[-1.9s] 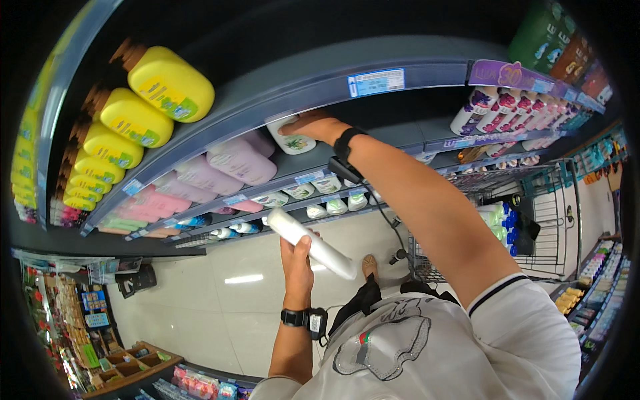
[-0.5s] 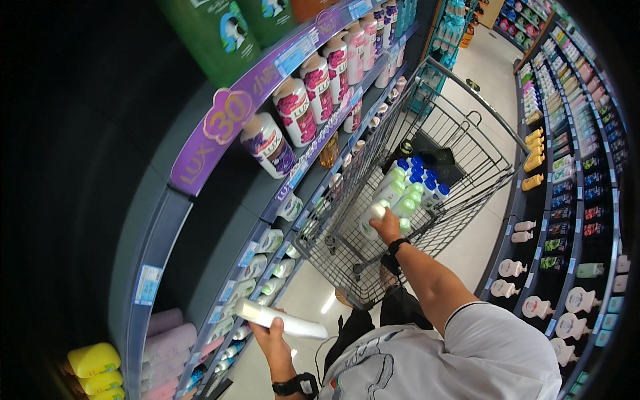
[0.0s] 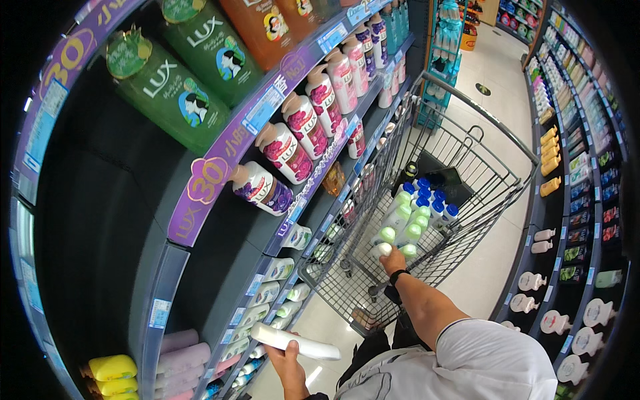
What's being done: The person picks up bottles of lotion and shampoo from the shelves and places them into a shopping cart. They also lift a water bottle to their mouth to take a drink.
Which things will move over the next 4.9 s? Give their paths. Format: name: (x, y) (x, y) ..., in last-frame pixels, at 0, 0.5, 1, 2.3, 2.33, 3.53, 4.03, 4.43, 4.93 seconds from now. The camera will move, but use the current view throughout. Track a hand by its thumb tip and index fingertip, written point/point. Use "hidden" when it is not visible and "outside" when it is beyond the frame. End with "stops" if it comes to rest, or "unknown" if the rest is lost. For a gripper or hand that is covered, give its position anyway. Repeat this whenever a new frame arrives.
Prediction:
white bottle with cream cap and aloe label: (296, 343) (311, 339) (337, 309) (386, 274) (386, 273) (381, 279) (377, 276) (361, 296) (367, 298)
left hand: (293, 342)/(273, 329) (308, 338)/(280, 321) (314, 310)/(309, 292) (371, 291)/(352, 267) (371, 291)/(352, 268) (380, 302)/(346, 274) (382, 300)/(349, 272) (365, 321)/(331, 296) (371, 324)/(333, 298)
right hand: (380, 256)/(388, 247) (384, 255)/(392, 252) (374, 308)/(353, 289) (417, 251)/(376, 287) (417, 251)/(375, 288) (413, 255)/(372, 290) (407, 250)/(369, 288) (389, 267)/(356, 302) (396, 269)/(359, 302)

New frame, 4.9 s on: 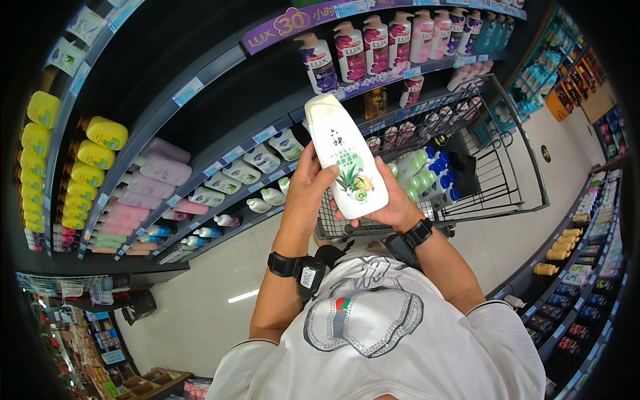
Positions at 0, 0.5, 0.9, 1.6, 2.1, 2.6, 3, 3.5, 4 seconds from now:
white bottle with cream cap and aloe label: (345, 158) (344, 159) (337, 161) (278, 162) (261, 164) (259, 159) (256, 158) (263, 156) (257, 172)
left hand: (336, 168)/(321, 140) (335, 168)/(324, 142) (328, 170)/(316, 147) (263, 154)/(282, 135) (242, 158)/(261, 137) (243, 153)/(259, 134) (241, 152)/(258, 134) (251, 151)/(269, 149) (244, 166)/(260, 163)
right hand: (380, 154)/(337, 166) (379, 156)/(337, 168) (369, 155)/(329, 172) (309, 203)/(310, 145) (295, 203)/(294, 146) (292, 197)/(290, 145) (288, 195)/(287, 144) (280, 191)/(282, 157) (273, 164)/(262, 187)

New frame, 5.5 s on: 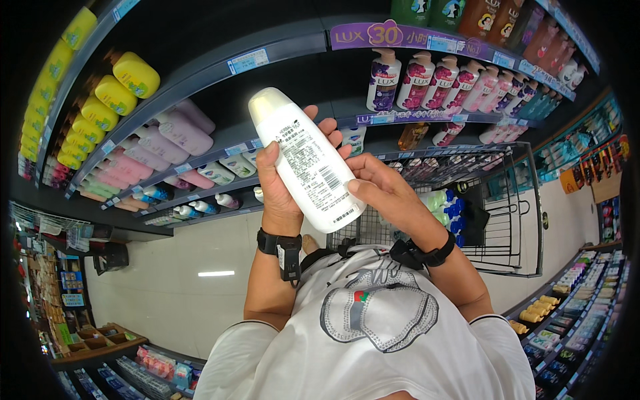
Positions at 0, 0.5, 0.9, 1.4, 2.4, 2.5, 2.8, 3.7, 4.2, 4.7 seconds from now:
white bottle with cream cap and aloe label: (308, 162) (289, 180) (272, 185) (280, 192) (266, 192) (265, 187) (250, 170) (215, 108) (218, 111) (222, 108)
left hand: (270, 144)/(310, 113) (259, 157)/(307, 123) (258, 163)/(301, 131) (276, 169)/(306, 149) (272, 167)/(289, 166) (268, 166)/(287, 165) (260, 165)/(273, 160) (226, 111)/(220, 104) (231, 124)/(225, 117) (224, 128)/(222, 121)
right hand: (350, 183)/(339, 174) (332, 187)/(329, 183) (322, 187)/(325, 189) (328, 191)/(328, 200) (297, 226)/(308, 193) (295, 224)/(303, 192) (290, 195)/(274, 202) (266, 149)/(269, 146) (274, 156)/(274, 154) (301, 172)/(302, 174)

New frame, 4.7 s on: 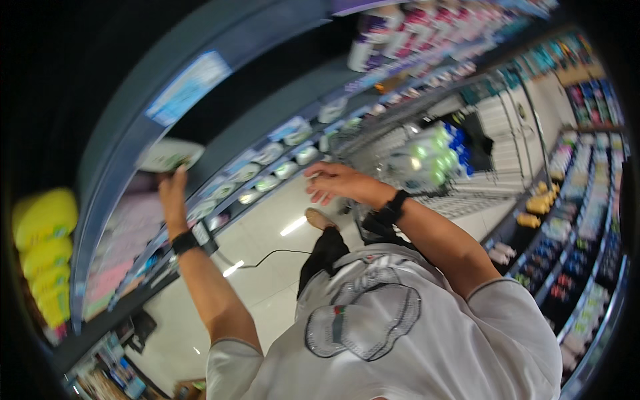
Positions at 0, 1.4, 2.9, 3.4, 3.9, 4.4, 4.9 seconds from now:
white bottle with cream cap and aloe label: (402, 164) (391, 164) (425, 169) (410, 165) (396, 192) (367, 209) (352, 218)
left hand: (182, 169)/(173, 159) (301, 260)/(277, 252) (428, 181)/(412, 174) (407, 180)/(392, 169) (404, 199)/(382, 162) (330, 228)/(376, 172) (308, 242)/(355, 180)
right hand: (312, 184)/(308, 180) (386, 170)/(391, 158) (451, 127)/(431, 122) (423, 162)/(401, 157) (433, 185)/(407, 188) (442, 190)/(409, 203) (418, 195)/(388, 208)

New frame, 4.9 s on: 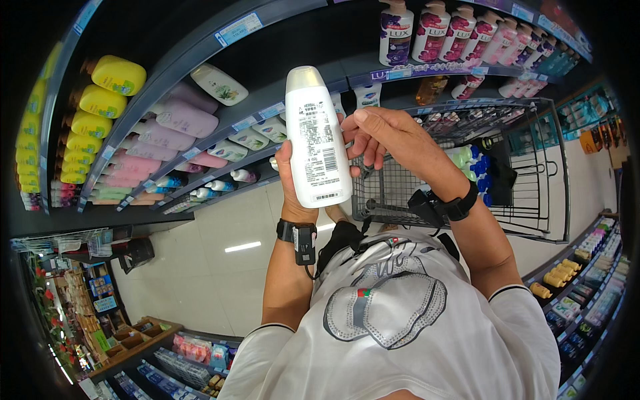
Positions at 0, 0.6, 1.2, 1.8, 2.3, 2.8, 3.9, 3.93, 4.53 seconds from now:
white bottle with cream cap and aloe label: (220, 85) (220, 85) (220, 85) (220, 85) (237, 90) (223, 81) stops
white bottle with cream cap and aloe label: (317, 138) (312, 140) (223, 122) (214, 104) (220, 102) (217, 98) stops
left hand: (275, 141)/(333, 118) (322, 154)/(312, 131) (262, 124)/(233, 118) (242, 103)/(214, 108) (246, 101)/(215, 106) (240, 116)/(213, 115) (366, 179)/(359, 171) (366, 180)/(359, 172) (356, 196)/(349, 190)
right hand: (359, 112)/(346, 136) (310, 134)/(317, 129) (233, 132)/(226, 111) (252, 105)/(257, 84) (244, 109)/(247, 92) (263, 117)/(267, 103) (449, 195)/(453, 188) (447, 196)/(452, 188) (428, 196)/(431, 191)

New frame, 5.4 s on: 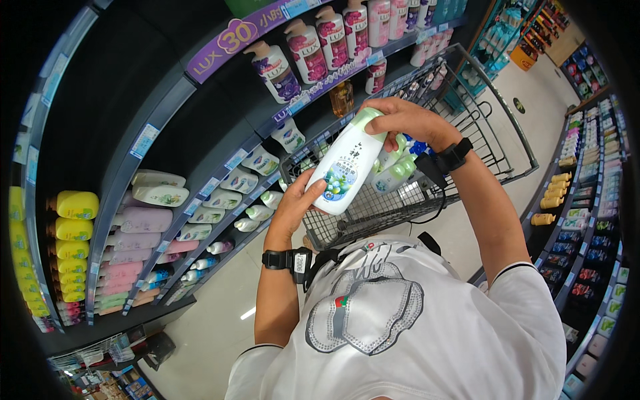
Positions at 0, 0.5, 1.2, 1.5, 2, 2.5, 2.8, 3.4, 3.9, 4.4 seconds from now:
white bottle with green cap and blue label: (347, 163) (304, 150) (280, 155) (269, 174) (244, 190) (234, 192) (234, 194) (233, 195) (265, 183) (276, 189)
left hand: (323, 179)/(326, 175) (292, 181)/(293, 168) (272, 174)/(270, 162) (252, 178)/(286, 162) (224, 201)/(255, 164) (212, 210)/(249, 163) (209, 209)/(246, 164) (210, 211)/(247, 169) (256, 187)/(278, 172) (272, 192)/(272, 181)
right hand: (368, 130)/(360, 129) (308, 146)/(305, 140) (288, 171)/(284, 157) (280, 190)/(277, 166) (297, 237)/(277, 219) (297, 242)/(266, 224) (293, 239)/(261, 214) (285, 238)/(257, 207) (288, 218)/(286, 191) (292, 220)/(291, 203)

